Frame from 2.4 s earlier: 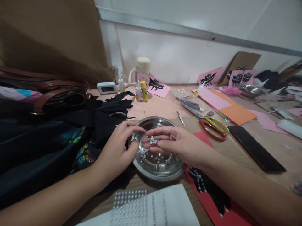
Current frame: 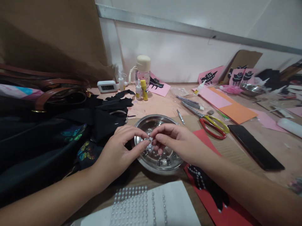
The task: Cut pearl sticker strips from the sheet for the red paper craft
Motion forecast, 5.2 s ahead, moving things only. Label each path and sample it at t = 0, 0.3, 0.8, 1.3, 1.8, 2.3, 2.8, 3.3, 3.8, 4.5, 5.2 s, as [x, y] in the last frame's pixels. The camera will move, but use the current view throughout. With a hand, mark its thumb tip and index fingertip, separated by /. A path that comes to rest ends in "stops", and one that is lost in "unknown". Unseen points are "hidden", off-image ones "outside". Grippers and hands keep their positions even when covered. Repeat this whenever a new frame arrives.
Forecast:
small strip of pearl stickers: [151, 139] [151, 141] [151, 139] [151, 137] [151, 138] [152, 138] [151, 139] [152, 139] [158, 140] [161, 152] [161, 152]
left hand: [147, 141]/[148, 140] [150, 143]/[148, 142] [148, 143]/[150, 140] [147, 140]/[149, 139] [148, 139]/[148, 139] [147, 140]/[149, 142] [145, 138]/[152, 134] [143, 138]/[150, 137] [147, 145]/[154, 138] [158, 153]/[160, 153] [155, 152]/[158, 155]
right hand: [153, 138]/[151, 139] [150, 142]/[150, 139] [152, 140]/[149, 140] [152, 140]/[152, 140] [152, 139]/[150, 142] [153, 139]/[152, 145] [154, 141]/[153, 145] [155, 141]/[153, 143] [164, 144]/[161, 143] [164, 154]/[160, 154] [165, 152]/[161, 152]

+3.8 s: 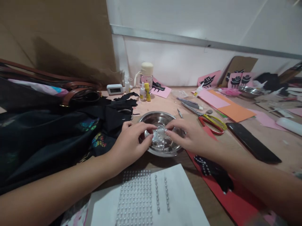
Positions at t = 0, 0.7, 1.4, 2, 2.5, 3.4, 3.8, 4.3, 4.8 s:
small strip of pearl stickers: [160, 131] [163, 140] [163, 141] [163, 140] [163, 140] [163, 141] [162, 142] [163, 141] [163, 139]
left hand: [151, 135]/[157, 130] [160, 142]/[162, 141] [158, 141]/[160, 143] [159, 141]/[160, 141] [161, 142]/[163, 141] [160, 142]/[162, 143] [158, 142]/[161, 143] [158, 140]/[160, 143] [159, 140]/[163, 137]
right hand: [165, 133]/[162, 134] [165, 142]/[162, 143] [167, 141]/[163, 142] [166, 139]/[169, 139] [165, 140]/[164, 141] [165, 142]/[163, 142] [166, 143]/[165, 143] [168, 141]/[167, 140] [167, 141]/[166, 140]

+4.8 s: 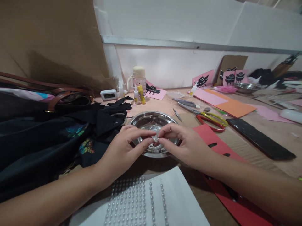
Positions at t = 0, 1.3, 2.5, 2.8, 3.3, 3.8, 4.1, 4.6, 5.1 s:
left hand: [151, 140]/[156, 136] [150, 138]/[151, 143] [150, 139]/[151, 143] [151, 139]/[151, 142] [150, 141]/[156, 141] [151, 143]/[158, 142] [152, 145]/[159, 143] [152, 141]/[157, 140] [155, 141]/[155, 142]
right hand: [160, 140]/[159, 139] [163, 136]/[155, 140] [163, 135]/[157, 136] [157, 141]/[155, 144] [157, 141]/[156, 142] [159, 139]/[158, 143] [161, 139]/[159, 142] [161, 139]/[158, 142] [158, 143]/[157, 144]

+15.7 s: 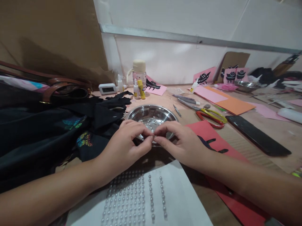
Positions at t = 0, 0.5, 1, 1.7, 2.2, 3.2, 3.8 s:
left hand: [151, 136]/[151, 142] [152, 134]/[152, 139] [144, 130]/[149, 141] [143, 190]/[137, 176] [137, 190]/[137, 180] [136, 189]/[135, 181] [139, 193]/[136, 179]
right hand: [156, 136]/[155, 137] [157, 134]/[155, 135] [162, 132]/[159, 135] [157, 169]/[154, 173] [152, 168]/[151, 168] [157, 166]/[154, 170] [157, 173]/[156, 175]

